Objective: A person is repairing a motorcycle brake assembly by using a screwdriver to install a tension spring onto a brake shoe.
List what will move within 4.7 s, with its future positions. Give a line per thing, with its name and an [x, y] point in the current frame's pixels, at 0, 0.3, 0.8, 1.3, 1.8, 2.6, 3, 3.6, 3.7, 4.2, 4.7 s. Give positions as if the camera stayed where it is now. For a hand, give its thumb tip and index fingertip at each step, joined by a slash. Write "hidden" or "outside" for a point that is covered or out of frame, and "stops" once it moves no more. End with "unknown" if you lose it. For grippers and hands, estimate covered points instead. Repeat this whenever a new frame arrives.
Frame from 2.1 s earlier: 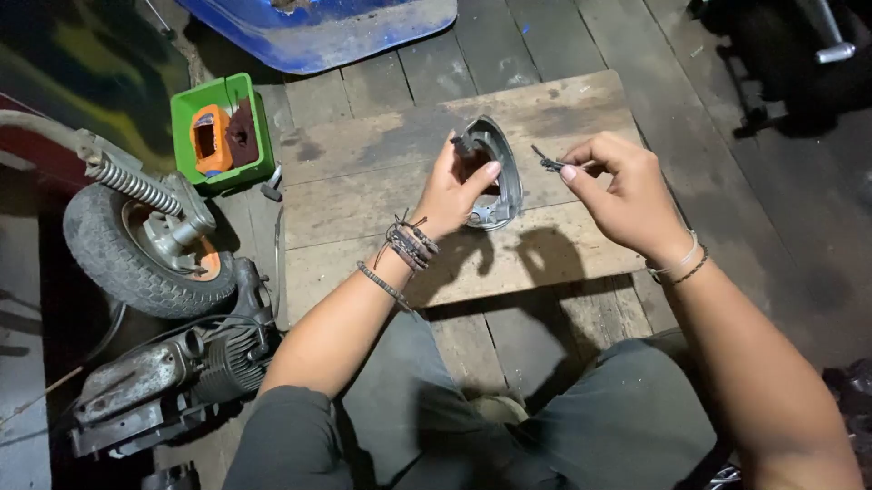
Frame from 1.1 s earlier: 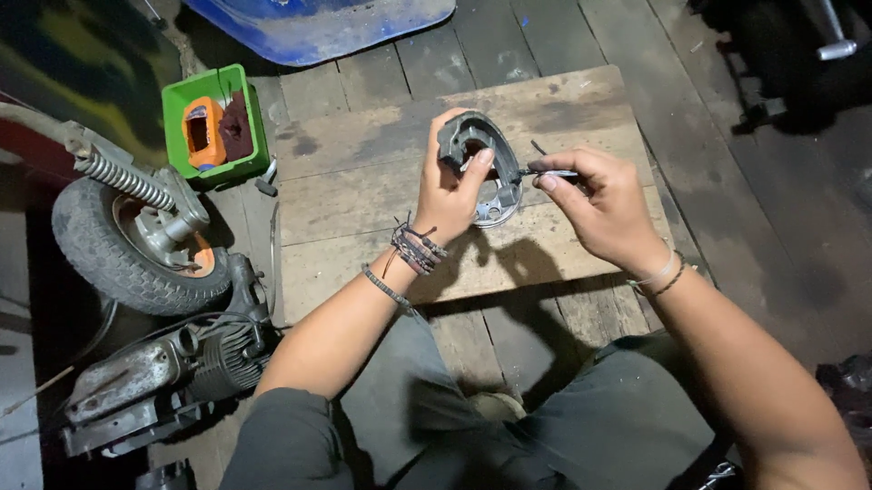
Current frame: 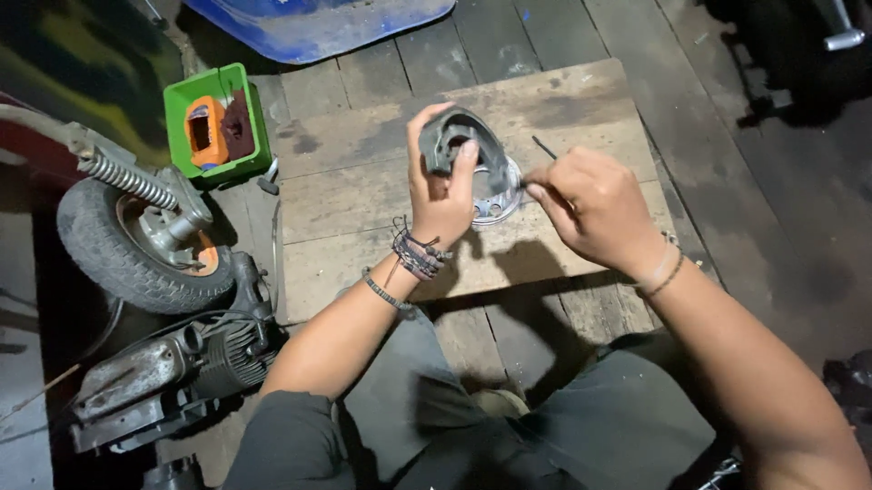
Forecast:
curved gray brake shoe: [484, 139] [496, 146] [495, 146] [490, 146] [484, 145] [485, 137] [487, 140] [510, 155] [519, 165] [516, 166] [491, 141]
small metal scraper blade: [525, 185] [521, 162] [518, 167] [519, 172] [509, 179] [555, 147] [516, 181] [532, 150] [529, 147] [520, 146] hidden
left hand: [472, 142]/[454, 105] [485, 149]/[468, 111] [485, 153]/[466, 117] [488, 151]/[461, 115] [474, 146]/[446, 120] [474, 138]/[454, 103] [480, 152]/[465, 121] [506, 171]/[503, 142] [520, 181]/[517, 151] [514, 179]/[510, 161] [484, 151]/[477, 131]
right hand: [534, 187]/[534, 181] [532, 173]/[526, 163] [533, 175]/[526, 167] [530, 175]/[527, 175] [527, 187]/[522, 184] [567, 152]/[555, 145] [531, 185]/[527, 183] [546, 164]/[539, 153] [537, 161]/[533, 148] [530, 160]/[526, 148] [533, 194]/[518, 187]

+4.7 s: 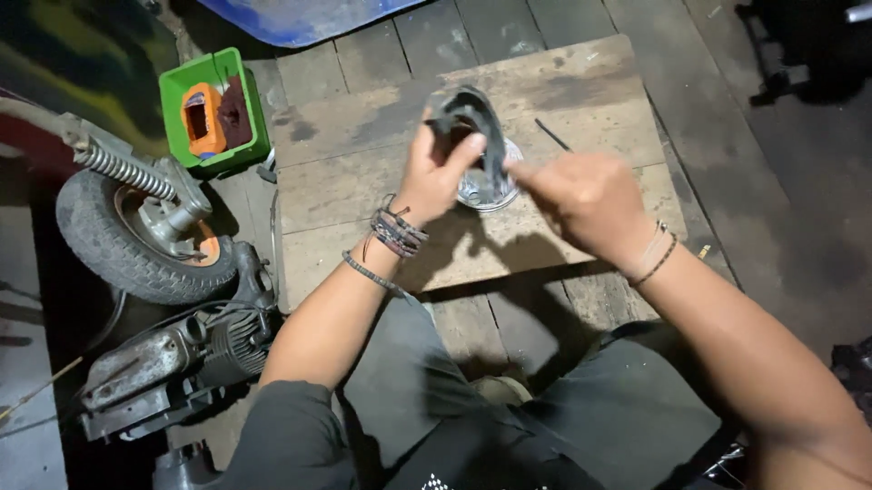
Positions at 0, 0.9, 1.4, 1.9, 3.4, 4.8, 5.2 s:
curved gray brake shoe: [488, 125] [478, 114] [475, 118] [485, 125] [503, 148] [531, 200] [526, 198]
small metal scraper blade: hidden hidden hidden hidden [519, 157] [552, 151] [540, 152]
left hand: [481, 136]/[473, 115] [475, 132]/[480, 119] [481, 132]/[473, 97] [487, 138]/[480, 102] [504, 164]/[500, 146] [519, 210]/[534, 176] [512, 217]/[530, 193]
right hand: [532, 179]/[516, 172] [524, 186]/[510, 176] [529, 175]/[514, 167] [517, 183]/[504, 174] [539, 168]/[529, 160] [570, 150]/[551, 139] [564, 170]/[555, 159]

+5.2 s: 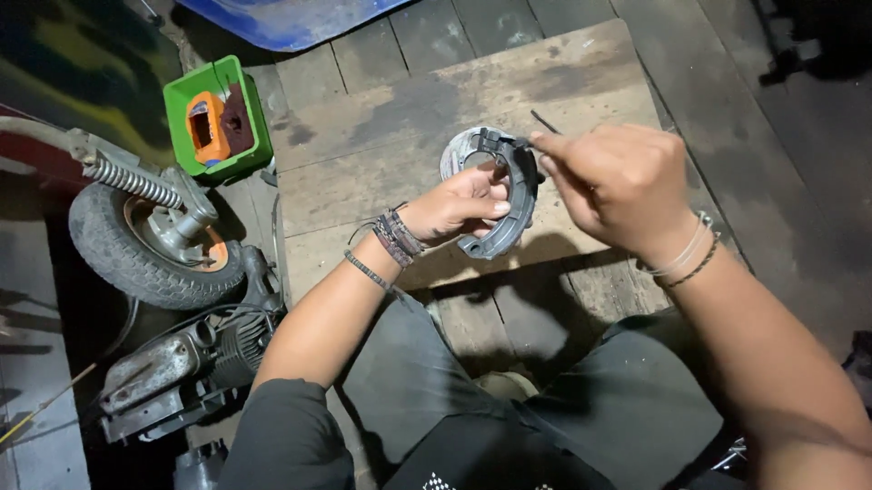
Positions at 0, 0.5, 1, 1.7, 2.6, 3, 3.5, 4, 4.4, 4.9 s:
curved gray brake shoe: [522, 191] [518, 188] [509, 171] [495, 173] [474, 136] [489, 131] [561, 89] [572, 92] [526, 129] [479, 101]
small metal scraper blade: [527, 143] [532, 152] [514, 138] [539, 135] [551, 175] [559, 176] [570, 178] stops
left hand: [509, 210]/[526, 186] [507, 203]/[520, 180] [502, 182]/[507, 151] [491, 184]/[505, 151] [470, 145]/[482, 106] [479, 127]/[469, 108] [461, 105]/[442, 74] [471, 128]/[451, 98] [524, 131]/[488, 103] [486, 96]/[465, 71]
right hand: [553, 161]/[544, 150] [543, 145]/[526, 145] [533, 149]/[520, 140] [547, 131]/[542, 132] [566, 167]/[562, 162] [519, 139]/[512, 150] [569, 104]/[569, 111] [582, 113]/[581, 131] [539, 148]/[550, 160] [630, 76]/[631, 79]

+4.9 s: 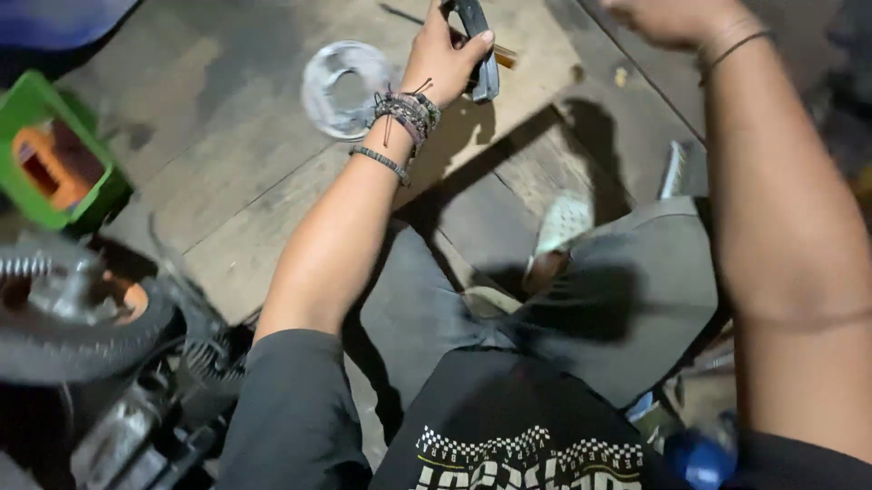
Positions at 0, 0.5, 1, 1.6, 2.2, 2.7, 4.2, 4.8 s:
curved gray brake shoe: [478, 41] [464, 18] outside [468, 33] [477, 65] [474, 125] [520, 86] [520, 93]
red-handled wire brush: [673, 171] [673, 171] [644, 108] [693, 77] outside [525, 67] [556, 40] [556, 57]
left hand: [486, 35]/[464, 7] [478, 19]/[455, 5] outside [489, 34]/[454, 7] [496, 74]/[466, 45] [487, 126]/[465, 106] [512, 75]/[478, 60] [530, 133]/[495, 40]
right hand: [630, 20]/[631, 24] outside [622, 145]/[639, 156] [671, 118]/[683, 128] [537, 35]/[546, 52] [528, 120]/[545, 118] [538, 112]/[550, 103] [544, 126]/[557, 117]

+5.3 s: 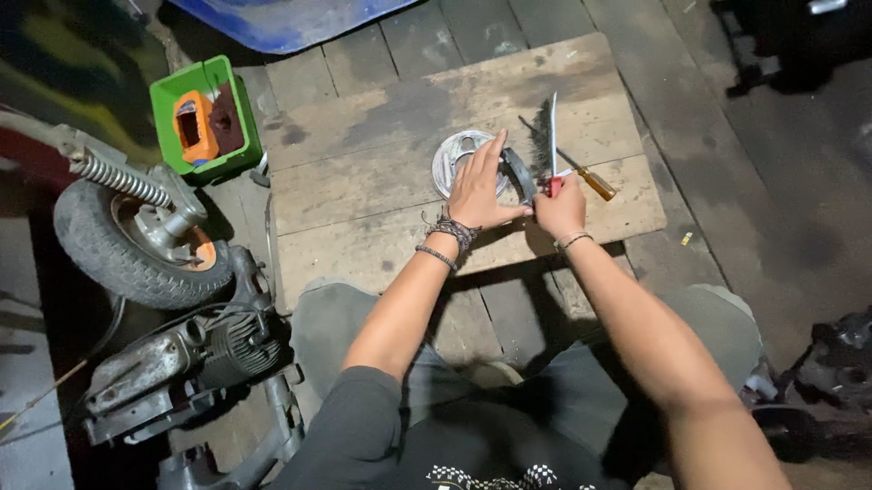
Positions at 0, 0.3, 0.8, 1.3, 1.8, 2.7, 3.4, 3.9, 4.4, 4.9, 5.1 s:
red-handled wire brush: [552, 147] [546, 150] [545, 153] [567, 192] [567, 200] [556, 193] [560, 199] [554, 196] [543, 183] [530, 166] [530, 173]
left hand: [529, 213]/[504, 130] [528, 215]/[508, 131] [521, 215]/[522, 129] [517, 210]/[521, 120] [527, 206]/[536, 122] [527, 206]/[530, 117] [530, 207]/[526, 115] [528, 206]/[519, 116] [530, 203]/[520, 115] [531, 193]/[512, 109] [528, 200]/[512, 111]
right hand: [539, 197]/[552, 189] [531, 201]/[544, 193] [555, 186]/[558, 194] [594, 218]/[587, 194] [596, 217]/[583, 198] [583, 215]/[562, 198] [593, 216]/[573, 200] [590, 213]/[570, 195] [572, 197]/[554, 182] [548, 163]/[548, 162] [558, 190]/[548, 181]

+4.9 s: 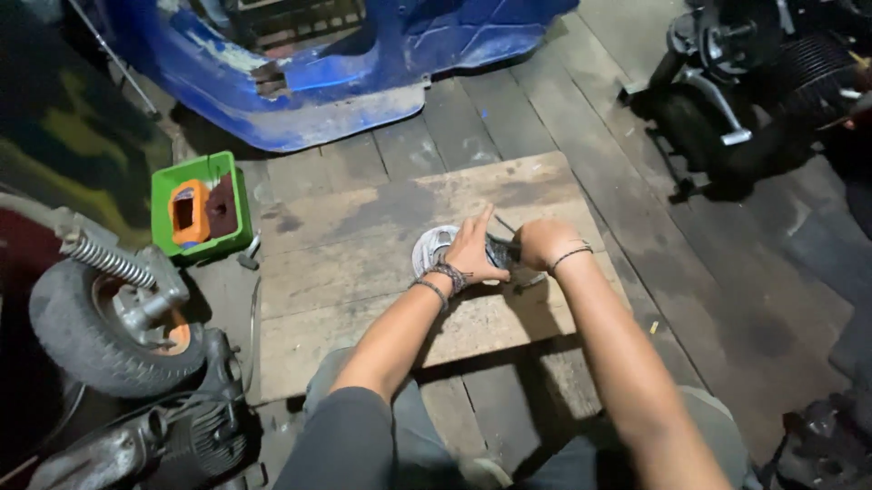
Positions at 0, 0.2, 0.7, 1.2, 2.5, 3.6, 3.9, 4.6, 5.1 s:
red-handled wire brush: [508, 252] [508, 259] [517, 264] [521, 271] [524, 276] [520, 270] [527, 280] [520, 261] [518, 260]
right hand: [524, 250]/[524, 249] [534, 274]/[525, 266] [553, 284]/[532, 265] [548, 293]/[535, 271] [554, 295]/[537, 271] [547, 284]/[530, 271] [554, 294]/[537, 284] [547, 284]/[527, 262] [549, 279]/[527, 262]

